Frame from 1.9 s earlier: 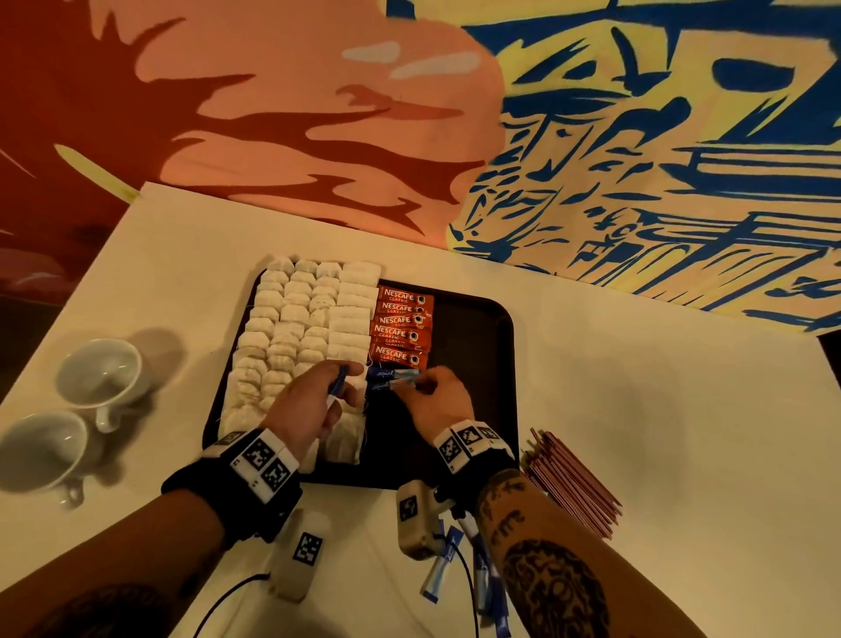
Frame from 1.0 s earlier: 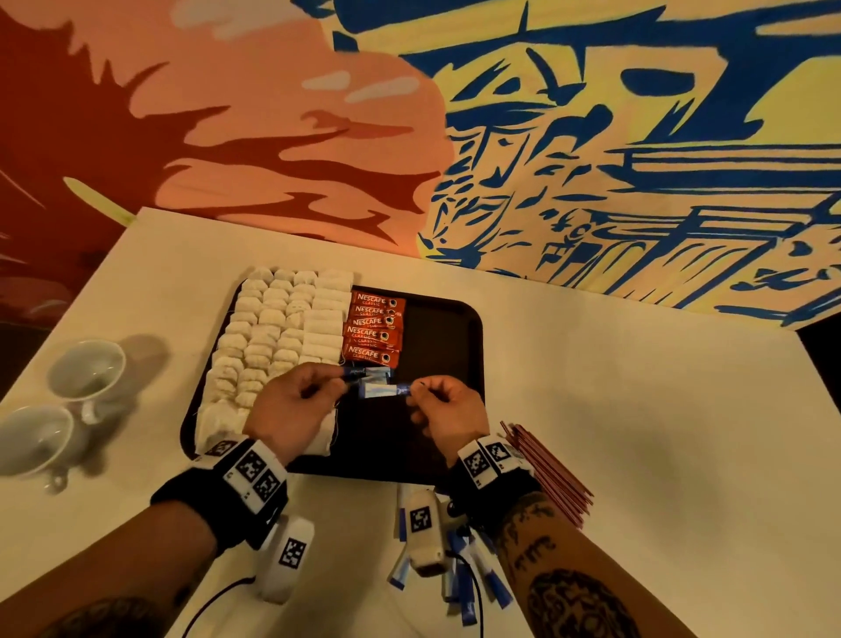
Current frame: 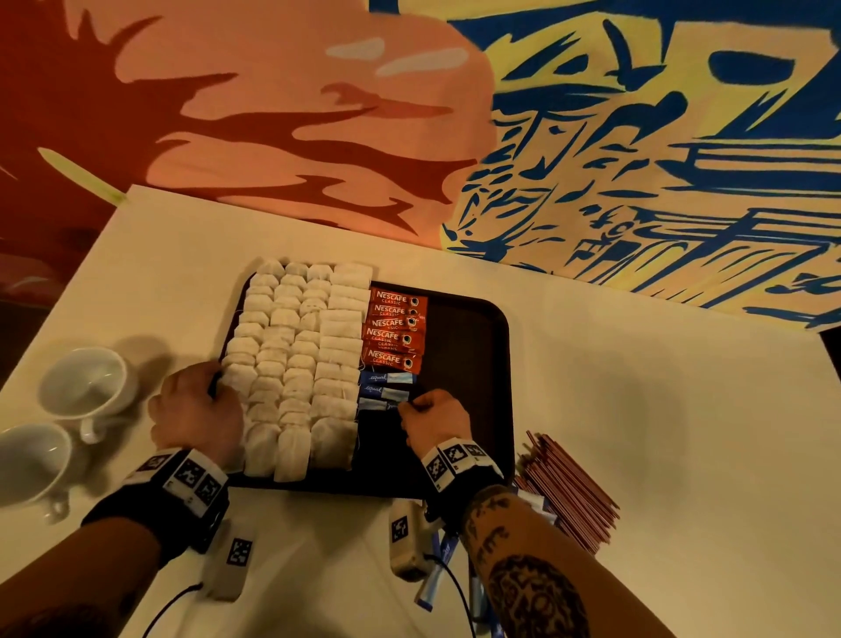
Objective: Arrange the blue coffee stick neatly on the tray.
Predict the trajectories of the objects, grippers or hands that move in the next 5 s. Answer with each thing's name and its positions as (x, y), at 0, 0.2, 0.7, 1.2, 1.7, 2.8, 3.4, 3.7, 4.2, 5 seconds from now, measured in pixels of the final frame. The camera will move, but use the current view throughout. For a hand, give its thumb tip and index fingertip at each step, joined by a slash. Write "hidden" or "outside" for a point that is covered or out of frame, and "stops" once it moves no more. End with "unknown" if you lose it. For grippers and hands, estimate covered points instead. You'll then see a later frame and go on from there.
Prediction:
blue coffee stick: hidden hidden hidden hidden (418, 610) (418, 607) (418, 607) (427, 615) (423, 466) (383, 380)
blue coffee stick: hidden hidden hidden hidden hidden hidden hidden hidden (393, 465) (341, 367)
blue coffee stick: hidden hidden hidden hidden hidden hidden hidden hidden (376, 478) (324, 371)
left hand: (223, 386)/(218, 369) (225, 385)/(221, 369) (313, 412)/(322, 403) (470, 623)/(482, 527) (383, 584)/(395, 565) (317, 518)/(333, 507) (384, 564)/(391, 550) (409, 614)/(418, 572) (412, 480)/(403, 491) (361, 366)/(358, 388)
right hand: (397, 401)/(409, 404) (403, 402)/(419, 402) (446, 424)/(453, 427) (485, 463)/(486, 461) (481, 464)/(482, 463) (476, 464)/(473, 463) (439, 478)/(437, 478) (430, 489)/(435, 479) (439, 418)/(433, 440) (407, 371)/(401, 374)

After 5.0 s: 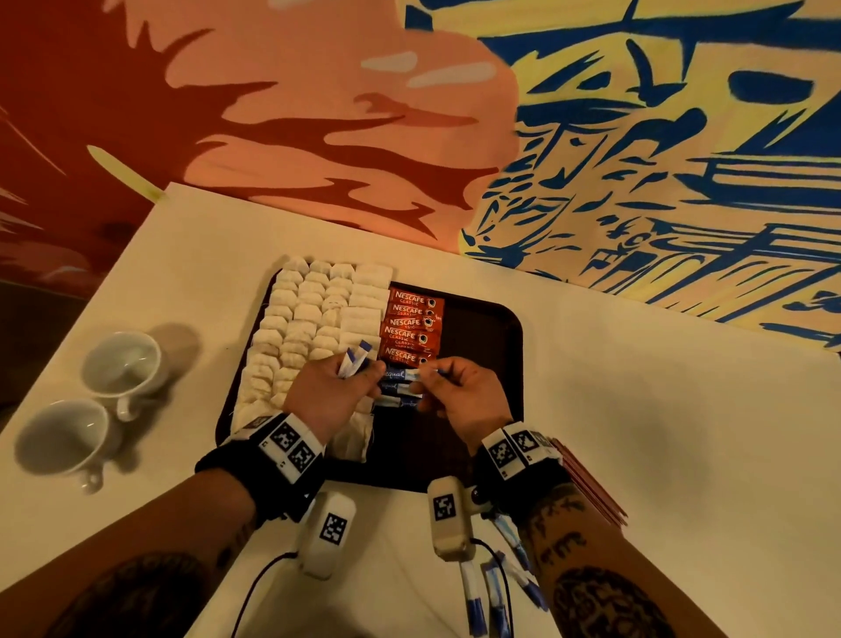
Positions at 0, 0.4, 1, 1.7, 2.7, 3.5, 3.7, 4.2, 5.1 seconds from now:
blue coffee stick: (361, 360) (328, 356) (313, 361) (401, 381) (422, 390) (403, 389) (400, 387) (400, 387) hidden
blue coffee stick: (355, 359) (323, 359) (309, 364) (364, 371) (395, 379) (331, 375) (332, 371) (350, 371) (436, 415)
blue coffee stick: (346, 363) (316, 361) (300, 366) (353, 372) (380, 379) (320, 378) (319, 373) (335, 371) (389, 406)
left hand: (380, 360)/(376, 381) (348, 355)/(343, 378) (331, 358)/(325, 383) (371, 379)/(373, 379) (409, 384)/(417, 376) (348, 372)/(342, 393) (347, 369)/(339, 392) (350, 359)/(352, 383) (420, 415)/(419, 409)
right hand: (424, 367)/(418, 370) (433, 377)/(434, 379) (413, 377)/(428, 379) (424, 365)/(423, 369) (448, 387)/(450, 387) (417, 394)/(419, 388) (415, 393)/(427, 385) (430, 374)/(436, 379) (457, 395)/(448, 411)

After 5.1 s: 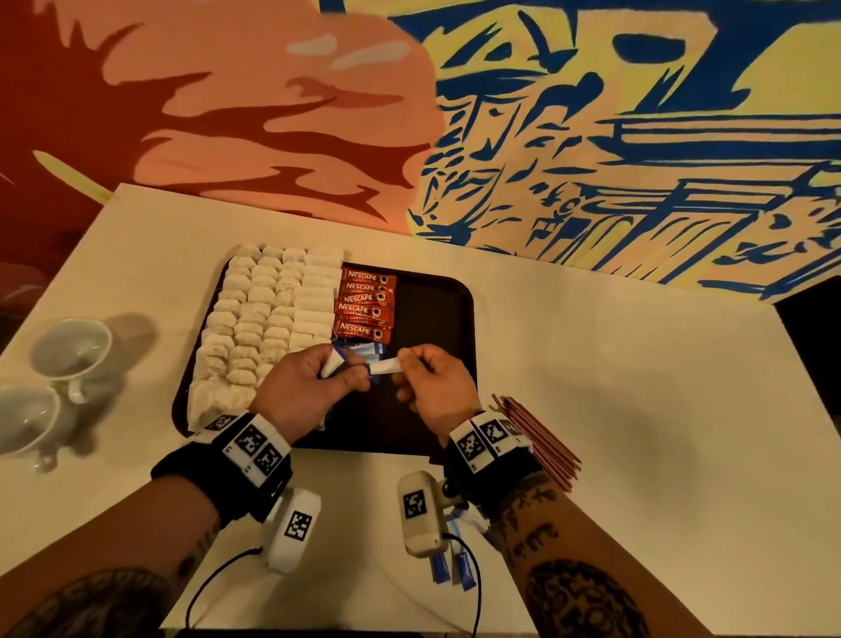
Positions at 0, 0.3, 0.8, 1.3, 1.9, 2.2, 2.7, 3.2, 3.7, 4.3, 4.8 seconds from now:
blue coffee stick: (378, 367) (384, 374) (370, 378) (365, 385) (351, 384) (354, 385) (354, 385) (354, 385) hidden hidden hidden
blue coffee stick: (332, 362) (338, 365) (328, 368) (288, 348) (307, 349) (344, 367) (361, 356) (374, 376) (363, 382) (357, 379) (353, 378)
left hand: (363, 369)/(362, 363) (368, 373)/(370, 369) (350, 377)/(356, 366) (284, 344)/(294, 356) (301, 344)/(305, 355) (333, 364)/(332, 361) (355, 364)/(356, 349) (351, 369)/(355, 363) (277, 358)/(286, 352) (197, 359)/(195, 348) (265, 368)/(276, 349)
right hand: (398, 348)/(390, 363) (409, 356)/(400, 362) (392, 375)/(393, 368) (380, 382)/(387, 377) (369, 378)/(384, 376) (367, 352)/(367, 360) (372, 355)/(372, 354) (394, 370)/(397, 366) (382, 375)/(386, 372) (372, 372)/(383, 371) (415, 372)/(416, 372)

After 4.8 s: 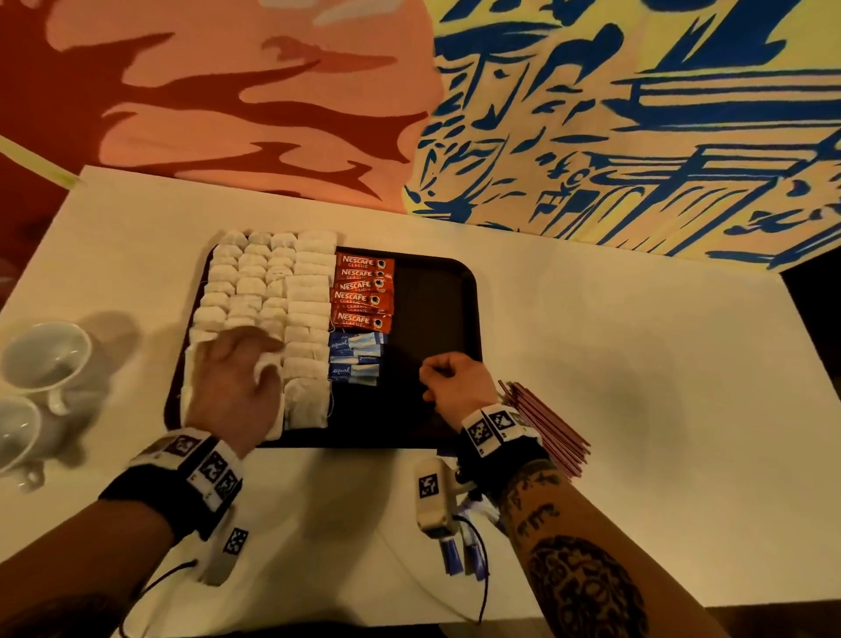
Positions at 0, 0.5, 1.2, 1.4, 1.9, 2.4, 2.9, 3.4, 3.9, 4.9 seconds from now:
blue coffee stick: hidden hidden (432, 469) (435, 460) (403, 388) (383, 349) (372, 377) (362, 399) (353, 390) (353, 391)
blue coffee stick: hidden hidden (406, 498) (390, 491) (364, 387) (327, 338) (337, 355) (269, 364) (273, 352) (356, 360)
blue coffee stick: hidden hidden (390, 516) (369, 503) (358, 389) (322, 339) (329, 359) (264, 365) (268, 354) (314, 348)
left hand: (262, 369)/(272, 348) (457, 558)/(498, 533) (366, 527)/(394, 520) (351, 507)/(384, 513) (364, 401)/(377, 398) (360, 333)/(354, 347) (359, 357)/(352, 384) (296, 353)/(287, 382) (291, 359)/(295, 363) (333, 352)/(334, 358)
right hand: (421, 364)/(422, 364) (507, 440)/(503, 442) (446, 478)/(435, 469) (431, 459)/(425, 450) (396, 384)/(389, 387) (409, 337)/(392, 343) (396, 370)/(392, 372) (383, 394)/(388, 393) (368, 384)/(387, 385) (374, 349)/(370, 354)

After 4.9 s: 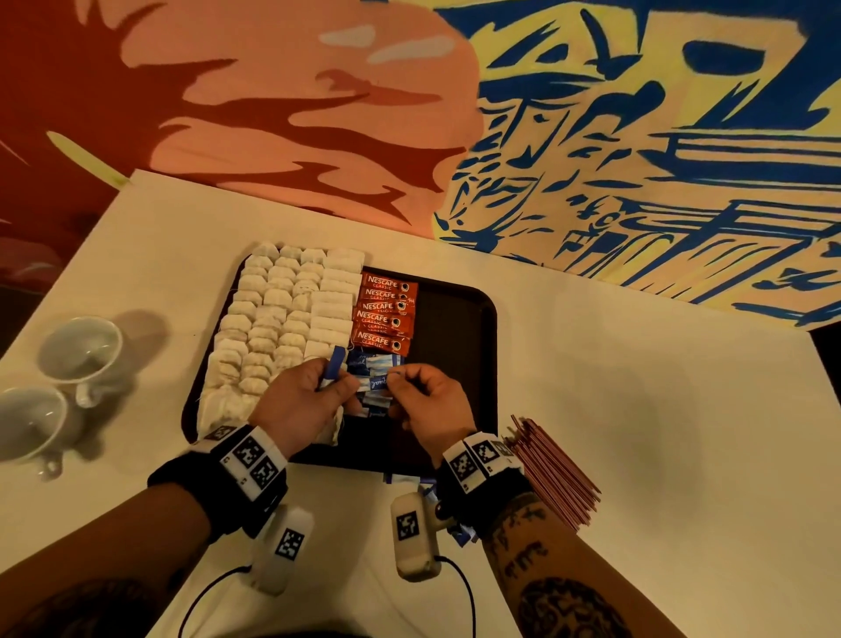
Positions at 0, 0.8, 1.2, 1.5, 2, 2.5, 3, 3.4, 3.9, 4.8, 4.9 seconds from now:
blue coffee stick: (373, 383) (378, 361) stops
blue coffee stick: (334, 367) (295, 369) (312, 369) (359, 395) (372, 443) (371, 407) stops
blue coffee stick: (506, 478) (506, 478) (506, 478) (506, 478) (506, 478) (506, 478) (506, 478) hidden hidden (418, 480) (415, 486)
left hand: (352, 372)/(352, 378) (316, 365)/(314, 386) (330, 366)/(325, 388) (361, 408)/(366, 403) (360, 428)/(359, 430) (215, 393)/(212, 371) (193, 403)/(188, 381) (284, 399)/(298, 380) (419, 509)/(425, 453) (398, 547)/(406, 507) (400, 568)/(411, 522)
right hand: (392, 373)/(388, 378) (391, 365)/(400, 368) (399, 351)/(408, 359) (365, 371)/(368, 386) (389, 432)/(393, 429) (388, 398)/(398, 402) (388, 392)/(404, 393) (444, 421)/(444, 416) (491, 487)/(489, 463) (443, 507)/(444, 467) (437, 505)/(436, 465)

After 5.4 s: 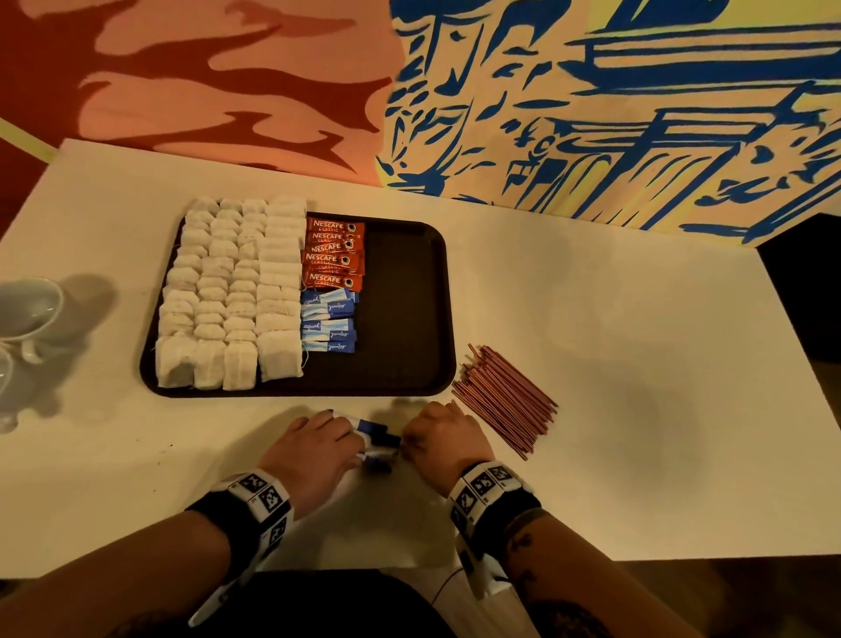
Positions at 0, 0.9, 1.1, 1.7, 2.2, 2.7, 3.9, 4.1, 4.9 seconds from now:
blue coffee stick: (382, 453) (329, 422) (324, 414) (318, 405) (301, 358) (305, 303) (323, 310) (325, 314) hidden
blue coffee stick: (365, 426) (306, 374) (291, 361) (281, 348) (256, 338) (274, 306) (228, 287) (242, 283) (313, 297)
bunch of blue coffee sticks: (368, 439) (290, 355) (286, 358) (276, 343) (250, 335) (267, 305) (224, 288) (236, 285) (276, 287)
left hand: (364, 452)/(371, 441) (296, 356)/(291, 392) (323, 358)/(307, 381) (302, 334)/(306, 365) (274, 337)/(288, 347) (304, 305)/(301, 316) (247, 289)/(243, 301) (259, 295)/(253, 305) (291, 288)/(299, 294)
right hand: (403, 440)/(403, 435) (366, 421)/(365, 417) (360, 408)/(363, 408) (333, 403)/(324, 390) (327, 376)/(322, 370) (327, 323)/(323, 332) (341, 304)/(356, 309) (353, 290)/(360, 299) (330, 287)/(328, 290)

